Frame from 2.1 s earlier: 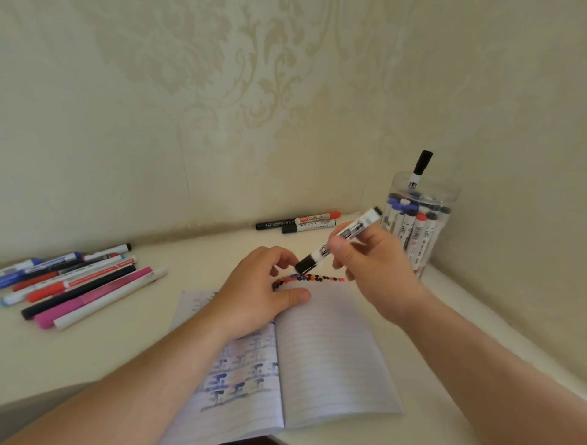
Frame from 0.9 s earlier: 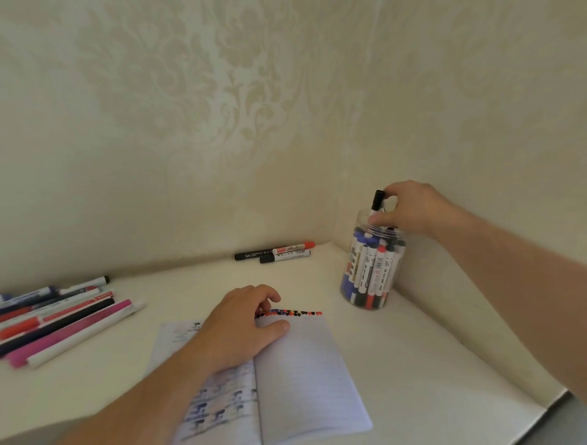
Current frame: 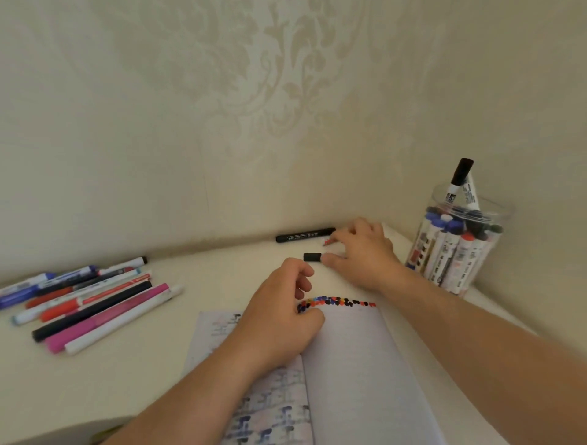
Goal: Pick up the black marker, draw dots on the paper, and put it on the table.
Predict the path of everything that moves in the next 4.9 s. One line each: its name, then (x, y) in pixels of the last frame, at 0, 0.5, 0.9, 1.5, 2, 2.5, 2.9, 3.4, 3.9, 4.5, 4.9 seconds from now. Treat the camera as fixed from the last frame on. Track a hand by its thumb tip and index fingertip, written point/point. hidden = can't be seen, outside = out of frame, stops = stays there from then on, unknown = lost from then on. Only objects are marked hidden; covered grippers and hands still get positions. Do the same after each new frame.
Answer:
white marker with black cap: (325, 258) (353, 312) (370, 299) (406, 289) (398, 284) (395, 282) (395, 282) (397, 283) (386, 283) (350, 290) (338, 300)
left hand: (309, 310)/(314, 276) (342, 303)/(340, 304) (331, 296)/(331, 298) (347, 329)/(361, 310) (344, 321)/(366, 301) (342, 320)/(364, 301) (342, 320)/(364, 301) (343, 322)/(364, 304) (307, 293)/(306, 286) (315, 298)/(320, 291) (310, 295)/(321, 297)
right hand: (323, 253)/(330, 244) (337, 317)/(351, 315) (358, 305)/(377, 293) (380, 269)/(388, 285) (373, 294)/(388, 297) (372, 293)/(385, 295) (373, 292)/(387, 297) (374, 292)/(386, 294) (375, 284)/(376, 282) (363, 295)/(356, 287) (347, 309)/(342, 302)

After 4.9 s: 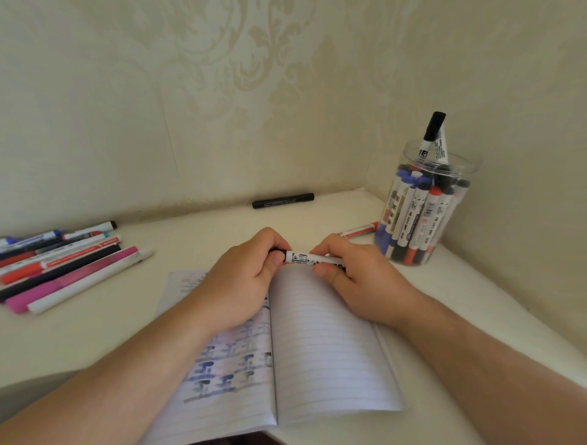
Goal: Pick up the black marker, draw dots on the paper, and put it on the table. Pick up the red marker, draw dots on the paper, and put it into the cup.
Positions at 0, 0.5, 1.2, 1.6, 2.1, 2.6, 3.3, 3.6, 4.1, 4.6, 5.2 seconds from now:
white marker with black cap: (310, 259) (145, 215) (81, 240) stops
white marker with red cap: (357, 231) (357, 231) (357, 231) (368, 231) (363, 254) (388, 245) (387, 240) (386, 237) (370, 241) stops
left hand: (279, 252)/(290, 253) (132, 222)/(127, 213) (166, 218)/(180, 211) (344, 240)/(341, 233) (356, 302)/(332, 247) (342, 259)/(328, 260) (347, 273)/(330, 250) (316, 288)/(322, 276) (321, 285)/(338, 264) (318, 285)/(335, 265) (317, 287)/(334, 268)
right hand: (315, 264)/(311, 259) (301, 282)/(320, 239) (326, 260)/(345, 279) (336, 253)/(344, 272) (330, 248)/(330, 239) (338, 232)/(359, 246) (349, 224)/(376, 238) (346, 234)/(362, 243) (344, 251)/(359, 254) stops

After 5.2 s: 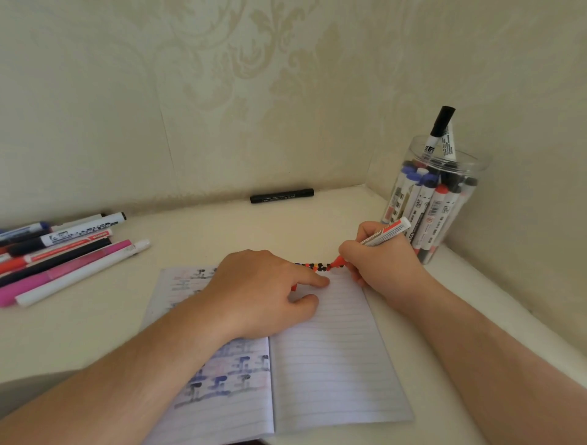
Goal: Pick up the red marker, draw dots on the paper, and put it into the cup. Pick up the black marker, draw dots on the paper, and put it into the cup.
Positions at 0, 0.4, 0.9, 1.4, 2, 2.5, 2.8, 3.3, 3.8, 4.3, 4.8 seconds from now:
white marker with red cap: (372, 240) (385, 235) (355, 242) (326, 249) (345, 221) (481, 114) (454, 143) (457, 148) stops
all-black marker: (282, 195) (282, 195) (282, 195) (282, 195) (282, 195) (282, 195) (282, 195) (282, 195) (293, 209) (330, 244) (339, 252)
left hand: (318, 287)/(335, 267) (292, 257)/(286, 247) (302, 265)/(292, 250) (296, 256)/(301, 250) (311, 266)/(304, 228) (301, 260)/(305, 249) (301, 260)/(305, 252) (282, 254)/(297, 251) (276, 252)/(288, 251) (312, 254)/(311, 244) (318, 257)/(327, 251)
right hand: (347, 250)/(361, 253) (346, 240)/(364, 239) (357, 238)/(351, 240) (331, 247)/(326, 243) (365, 212)/(352, 211) (466, 89)/(476, 96) (449, 102)/(465, 95) (307, 175)/(302, 181) (291, 209)/(293, 204) (318, 233)/(328, 242) (319, 240)/(344, 253)

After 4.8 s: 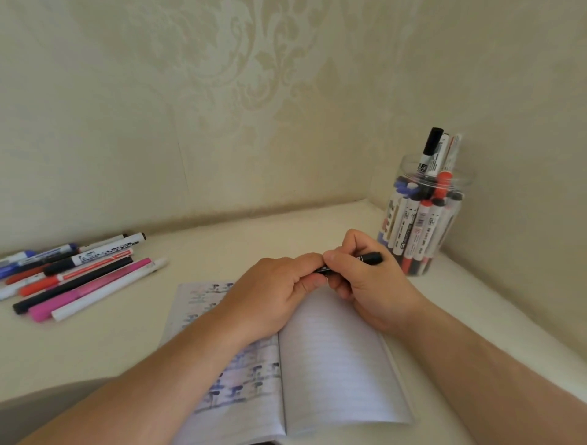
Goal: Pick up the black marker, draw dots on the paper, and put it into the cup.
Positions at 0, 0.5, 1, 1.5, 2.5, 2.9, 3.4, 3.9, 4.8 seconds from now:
all-black marker: (342, 265) (406, 228) (378, 257) (372, 255) (371, 257) (381, 250) (384, 243) (351, 251) (314, 256)
left hand: (322, 270)/(331, 264) (326, 292)/(320, 260) (329, 297)/(350, 274) (328, 295)/(348, 277) (328, 297)/(350, 278) (307, 286)/(313, 272) (296, 265)/(297, 253) (300, 266)/(303, 261) (273, 232)/(272, 256)
right hand: (323, 255)/(346, 266) (390, 210)/(382, 219) (343, 261)/(361, 267) (352, 264)/(367, 266) (352, 266)/(367, 267) (350, 250)/(370, 258) (382, 211)/(371, 240) (342, 235)/(349, 249) (334, 249)/(321, 250)

